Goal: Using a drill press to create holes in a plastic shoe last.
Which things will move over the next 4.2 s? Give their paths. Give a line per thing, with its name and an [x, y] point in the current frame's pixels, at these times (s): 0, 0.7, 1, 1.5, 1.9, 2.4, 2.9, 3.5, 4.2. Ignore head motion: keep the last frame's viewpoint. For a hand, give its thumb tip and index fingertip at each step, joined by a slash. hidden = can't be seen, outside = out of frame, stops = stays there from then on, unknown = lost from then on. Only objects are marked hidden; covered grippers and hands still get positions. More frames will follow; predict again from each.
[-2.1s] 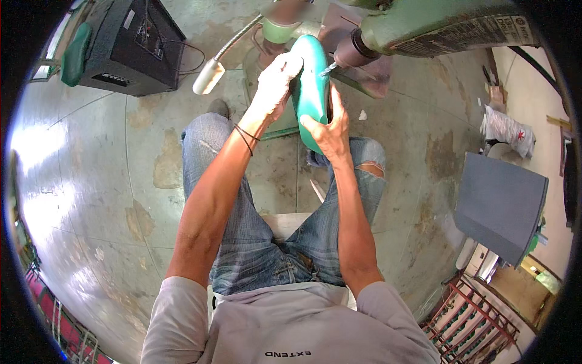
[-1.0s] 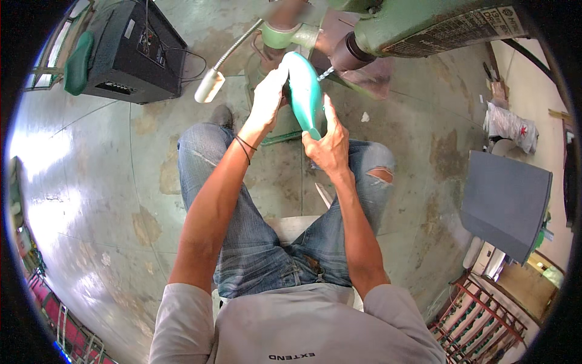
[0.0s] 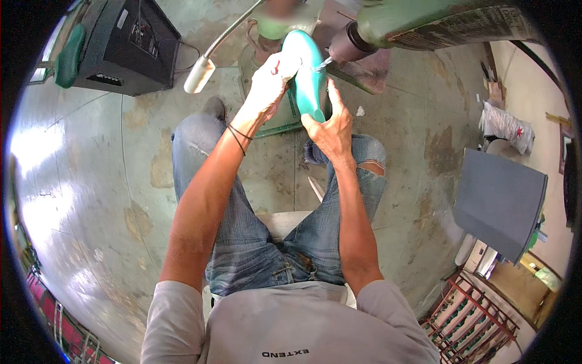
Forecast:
green plastic shoe last: [306, 77] [305, 87] [309, 90] stops
left hand: [297, 65]/[296, 56] [307, 81]/[292, 70] [294, 65]/[298, 67] stops
right hand: [308, 116]/[330, 81] [307, 122]/[326, 89] [306, 117]/[319, 87] [305, 114]/[319, 82] [306, 114]/[319, 84] [306, 114]/[315, 85] [311, 116]/[313, 92] stops

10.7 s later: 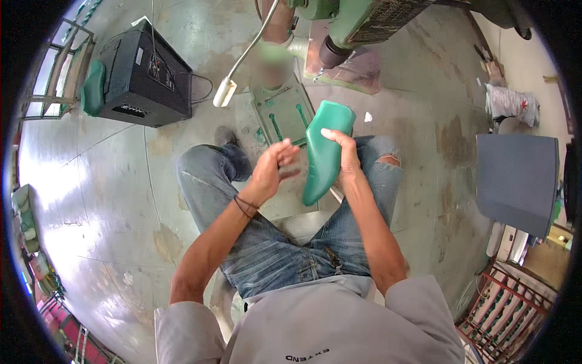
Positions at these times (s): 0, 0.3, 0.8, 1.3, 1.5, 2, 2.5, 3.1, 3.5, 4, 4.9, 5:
green plastic shoe last: [325, 150] [319, 134] [319, 123] [320, 121] [320, 121] [319, 122] [319, 121] [318, 119] [323, 122] [321, 145] [319, 209] [326, 213]
left hand: [292, 147]/[296, 150] [320, 108]/[322, 111] [321, 101]/[325, 103] [323, 99]/[327, 102] [325, 96]/[324, 105] [327, 94]/[326, 102] [329, 93]/[325, 101] [330, 92]/[323, 103] [331, 88]/[327, 100] [304, 147]/[315, 157] [281, 154]/[290, 136] [285, 150]/[292, 127]
right hand: [327, 127]/[319, 129] [315, 123]/[310, 119] [322, 109]/[320, 112] [323, 107]/[318, 111] [324, 109]/[320, 112] [326, 109]/[318, 105] [328, 107]/[318, 101] [329, 107]/[319, 101] [335, 102]/[326, 102] [335, 137]/[321, 130] [330, 234]/[340, 202] [349, 219]/[325, 217]

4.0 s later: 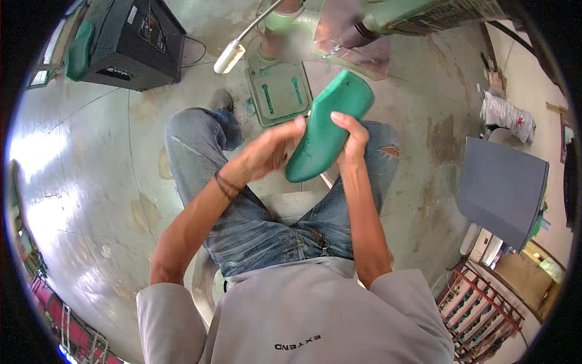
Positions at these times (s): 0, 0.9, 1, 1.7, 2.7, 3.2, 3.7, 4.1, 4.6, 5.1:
green plastic shoe last: [327, 126] [320, 190] [327, 196] [340, 180] [314, 172] [387, 65] [368, 72] [387, 54] stops
green plastic shoe last: [79, 51] [79, 51] [79, 51] [79, 51] [79, 51] [79, 51] [81, 52] [78, 60] [228, 189] [289, 176]
left hand: [304, 124]/[312, 135] [283, 129]/[293, 111] [288, 126]/[296, 102] [303, 125]/[311, 116] [299, 131]/[308, 123] [206, 104]/[192, 79] [81, 60]/[77, 63] [77, 64]/[80, 67] [194, 269]/[177, 216] unknown
right hand: [337, 117]/[322, 108] [322, 217]/[334, 185] [342, 204]/[317, 199] [349, 196]/[314, 201] [315, 207]/[324, 182] [384, 69]/[384, 82] [371, 67]/[381, 70] [351, 110]/[360, 95] [237, 183]/[215, 179] [303, 170]/[280, 170]

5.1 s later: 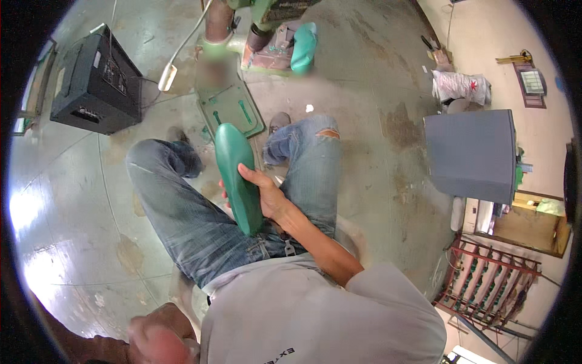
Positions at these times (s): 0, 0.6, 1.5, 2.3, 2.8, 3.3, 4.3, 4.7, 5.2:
green plastic shoe last: [238, 177] [235, 181] [234, 184] [236, 180] [237, 176] [233, 155] [230, 155] [242, 133] [250, 118]
right hand: [244, 165]/[228, 172] [236, 169]/[225, 179] [234, 173]/[224, 183] [236, 167]/[224, 178] [240, 161]/[224, 173] [237, 157]/[238, 144] [244, 161]/[230, 163] [231, 145]/[232, 134] [245, 121]/[237, 116]

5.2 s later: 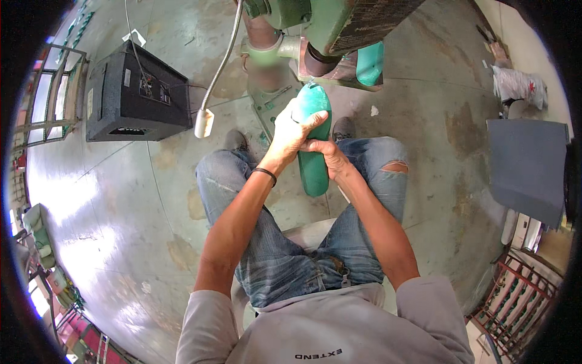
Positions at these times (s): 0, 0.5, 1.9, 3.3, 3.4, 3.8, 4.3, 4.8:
left hand: [325, 113]/[315, 105] [323, 109]/[313, 102] [318, 111]/[308, 103] [321, 107]/[310, 100] [321, 108]/[310, 99] [274, 92]/[290, 103] [248, 95]/[292, 103] [247, 94]/[292, 104]
right hand: [307, 145]/[298, 136] [306, 140]/[297, 133] [302, 148]/[294, 136] [299, 147]/[294, 130] [299, 147]/[294, 129] [295, 152]/[293, 147] [309, 118]/[293, 123] [316, 111]/[295, 119]

